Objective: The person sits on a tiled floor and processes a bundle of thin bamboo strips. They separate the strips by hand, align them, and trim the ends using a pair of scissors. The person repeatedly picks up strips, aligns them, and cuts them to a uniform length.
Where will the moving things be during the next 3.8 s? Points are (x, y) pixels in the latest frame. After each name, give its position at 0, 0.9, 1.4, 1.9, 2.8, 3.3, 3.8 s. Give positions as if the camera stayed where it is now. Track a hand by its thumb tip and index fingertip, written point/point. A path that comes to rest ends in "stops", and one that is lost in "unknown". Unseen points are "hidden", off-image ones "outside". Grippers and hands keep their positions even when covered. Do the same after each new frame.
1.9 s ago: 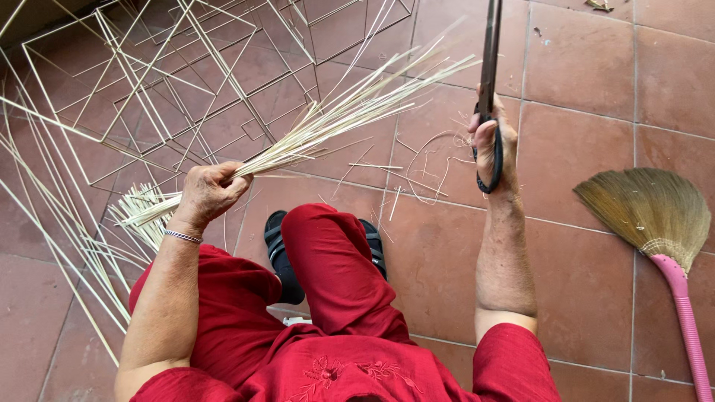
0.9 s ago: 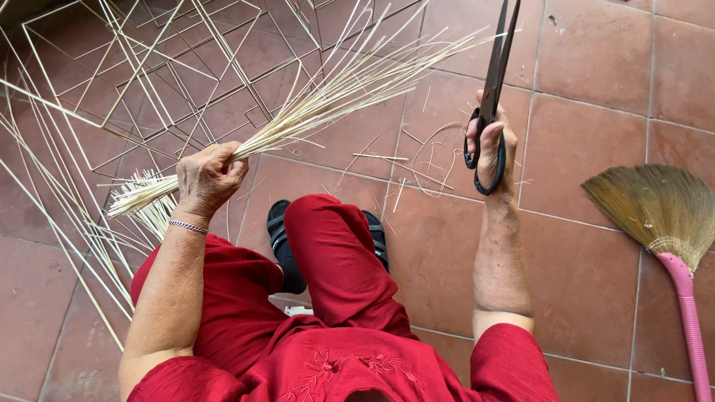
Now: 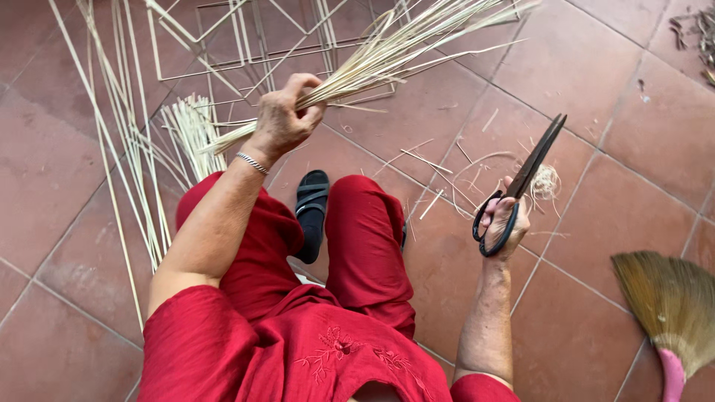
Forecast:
bundle of thin bamboo strips: (357, 73) (307, 66) (305, 76) (318, 72) (347, 74) (331, 66) (338, 79)
large black scissors: (517, 188) (455, 115) (382, 99) (365, 129) (390, 104) (435, 94) (412, 95)
left hand: (321, 101)/(317, 83) (293, 78)/(311, 91) (302, 89)/(309, 97) (311, 95)/(313, 107) (327, 101)/(320, 106) (318, 81)/(324, 96) (324, 94)/(334, 112)
right hand: (515, 199)/(506, 181) (441, 148)/(443, 112) (369, 140)/(378, 101) (350, 161)/(369, 121) (375, 133)/(393, 100) (419, 121)/(429, 95) (387, 128)/(421, 87)

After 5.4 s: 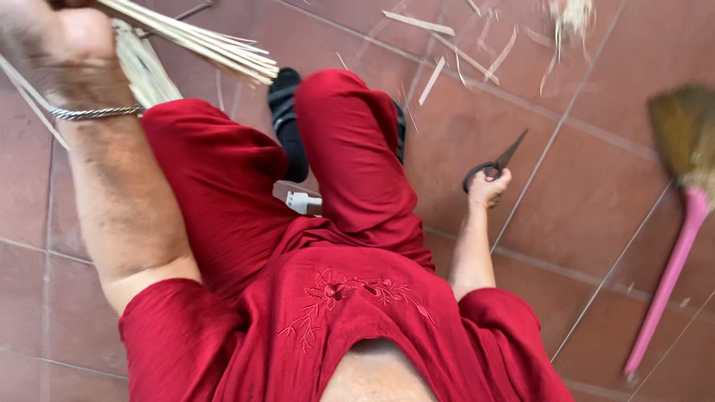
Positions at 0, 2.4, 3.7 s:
bundle of thin bamboo strips: (179, 33) (173, 79) (173, 68)
large black scissors: (496, 165) (464, 201) (464, 201)
left hand: outside outside/(72, 27) outside/(89, 36)
right hand: (483, 165)/(507, 162) (421, 92)/(423, 91) (424, 82)/(427, 81)

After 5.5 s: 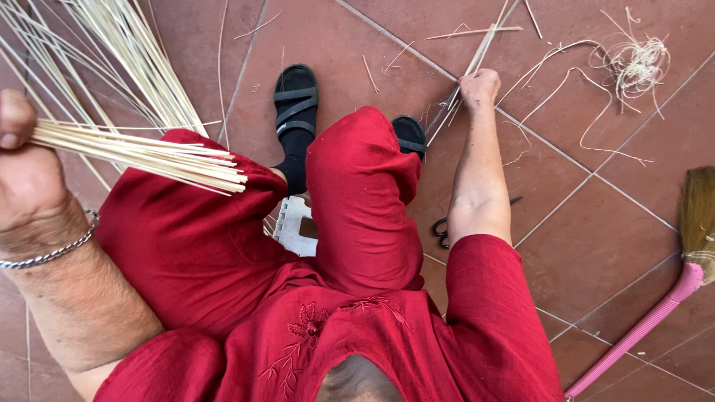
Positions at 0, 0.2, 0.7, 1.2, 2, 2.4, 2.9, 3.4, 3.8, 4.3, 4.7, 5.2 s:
bundle of thin bamboo strips: hidden (115, 125) (140, 55) (85, 26) (261, 8) outside (263, 8) outside outside outside outside outside
short loose bamboo strip: (477, 60) (480, 62) (524, 75) outside (169, 153) (188, 140) (153, 110) hidden hidden hidden hidden hidden
short loose bamboo strip: (456, 98) (458, 94) (479, 162) hidden outside outside hidden hidden hidden hidden hidden hidden
right hand: (465, 74)/(468, 77) (468, 72)/(471, 74) (513, 77)/(512, 72) (219, 36)/(195, 23) (254, 23)/outside (248, 7)/(225, 4) (254, 31)/outside outside outside outside outside outside

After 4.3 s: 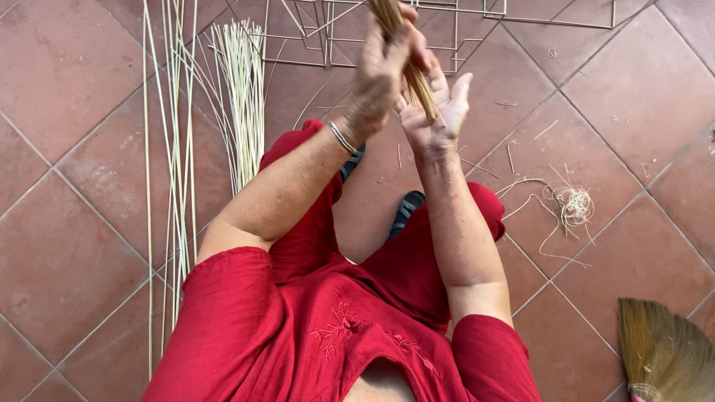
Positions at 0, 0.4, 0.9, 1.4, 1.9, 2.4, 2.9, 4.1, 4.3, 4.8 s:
bundle of thin bamboo strips: (400, 42) (403, 41) (406, 31) (392, 5) (375, 41) (404, 31) (517, 35) (547, 77) (535, 80) (544, 81)
left hand: (403, 24)/(415, 20) (413, 40)/(422, 28) (416, 31)/(425, 24) (392, 16)/(405, 15) (372, 4)/(390, 2) (414, 26)/(427, 20) (426, 68)/(429, 53) (413, 102)/(421, 97) (414, 105)/(422, 101) (424, 113)/(416, 103)
right hand: (476, 73)/(426, 49) (481, 74)/(434, 49) (446, 73)/(435, 49) (398, 88)/(398, 90) (451, 78)/(399, 77) (454, 61)/(417, 52) (459, 60)/(460, 30) (534, 72)/(527, 73) (544, 73)/(534, 74) (536, 76)/(531, 76)

